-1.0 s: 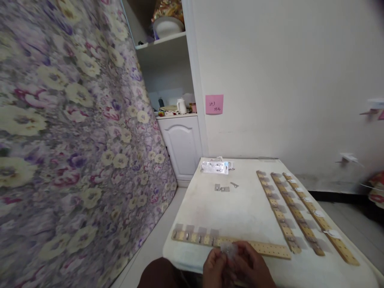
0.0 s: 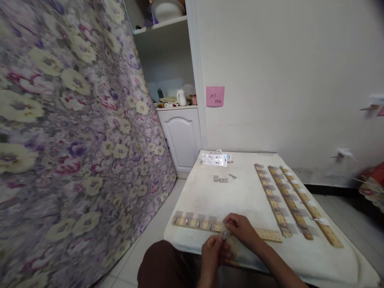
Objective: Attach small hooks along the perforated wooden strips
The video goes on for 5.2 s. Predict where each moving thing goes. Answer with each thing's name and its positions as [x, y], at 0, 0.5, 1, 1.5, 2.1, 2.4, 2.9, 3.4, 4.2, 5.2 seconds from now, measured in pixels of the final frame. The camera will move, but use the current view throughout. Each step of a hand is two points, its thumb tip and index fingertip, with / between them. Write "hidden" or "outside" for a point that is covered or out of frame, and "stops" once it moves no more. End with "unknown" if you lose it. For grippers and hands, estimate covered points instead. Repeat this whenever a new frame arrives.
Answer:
small clear adhesive hook: [224, 233] [223, 226] stops
right hand: [229, 225]/[225, 227] [226, 220]/[222, 221] [227, 220]/[222, 220] [226, 223]/[222, 220] [227, 225]/[221, 219] [227, 225]/[222, 219] [227, 226]/[223, 219] [226, 227]/[223, 220] [226, 226]/[222, 220] [228, 186]/[222, 180]

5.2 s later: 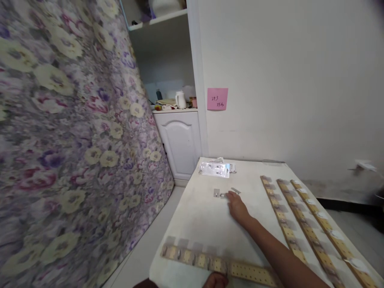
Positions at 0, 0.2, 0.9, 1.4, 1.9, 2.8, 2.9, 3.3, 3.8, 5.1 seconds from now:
small clear adhesive hook: [224, 195] [223, 195] [236, 214] [245, 257] [243, 286] outside outside outside outside [249, 269]
right hand: [232, 205]/[225, 196] [229, 201]/[223, 194] [240, 217]/[239, 212] [247, 264]/[251, 262] [244, 286]/outside outside outside outside outside [248, 255]/[246, 258]

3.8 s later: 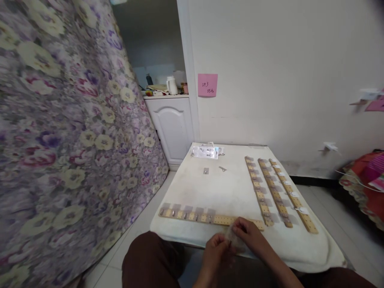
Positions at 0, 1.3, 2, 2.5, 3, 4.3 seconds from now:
small clear adhesive hook: [231, 234] [225, 219] stops
left hand: [230, 239]/[227, 243] [222, 223]/[224, 230] stops
right hand: [233, 229]/[236, 233] [226, 212]/[224, 214] [226, 217]/[223, 211] stops

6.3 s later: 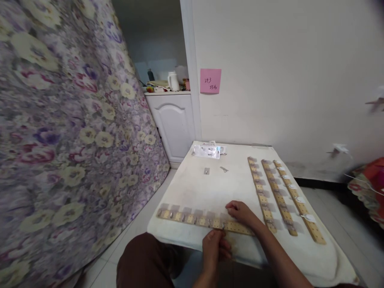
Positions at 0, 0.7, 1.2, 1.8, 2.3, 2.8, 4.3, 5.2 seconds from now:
small clear adhesive hook: [224, 169] [224, 169] [224, 169] [232, 171] [244, 235] [244, 240] [241, 225] [240, 226]
left hand: [222, 230]/[224, 236] [225, 229]/[224, 237] [225, 229]/[222, 241] [225, 227]/[222, 240] [236, 236]/[237, 242] [238, 242]/[236, 244] [240, 228]/[239, 237] [238, 226]/[239, 236]
right hand: [230, 212]/[227, 212] [226, 216]/[225, 215] [229, 186]/[225, 184] [240, 174]/[237, 172] [249, 231]/[247, 230] [248, 234]/[247, 231] [240, 216]/[232, 214] [240, 220]/[232, 213]

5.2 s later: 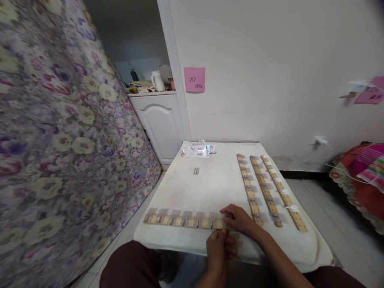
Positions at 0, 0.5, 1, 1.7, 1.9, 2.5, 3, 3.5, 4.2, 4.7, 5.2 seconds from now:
small clear adhesive hook: [196, 171] [196, 171] [196, 171] [196, 171] [196, 171] [196, 171] [196, 171] [196, 171] [196, 171] [194, 172] [221, 195]
left hand: [225, 225]/[227, 235] [225, 225]/[227, 235] [226, 225]/[228, 235] [226, 224]/[229, 234] [226, 224]/[229, 234] [226, 225]/[228, 235] [226, 224]/[228, 235] [223, 228]/[228, 235] [228, 233]/[228, 239] unknown
right hand: [228, 219]/[221, 213] [229, 222]/[221, 213] [229, 221]/[221, 213] [228, 222]/[222, 213] [228, 222]/[222, 213] [228, 223]/[222, 213] [227, 223]/[222, 216] [232, 205]/[228, 202] [200, 186]/[196, 180] [196, 180]/[193, 175] [231, 217]/[225, 203]

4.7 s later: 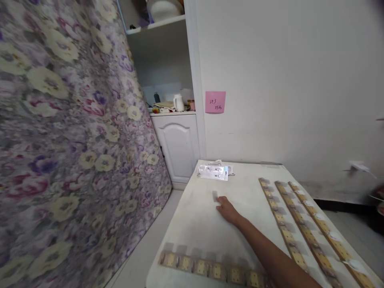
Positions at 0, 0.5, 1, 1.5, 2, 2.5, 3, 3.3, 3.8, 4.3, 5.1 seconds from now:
small clear adhesive hook: [215, 196] [260, 236] outside outside [291, 283] [287, 278] stops
right hand: [219, 207]/[215, 200] [282, 275]/[268, 250] outside outside [296, 275]/[293, 274] [290, 266]/[284, 264] [289, 264]/[284, 264] [288, 270]/[285, 265] [292, 274]/[284, 265] stops

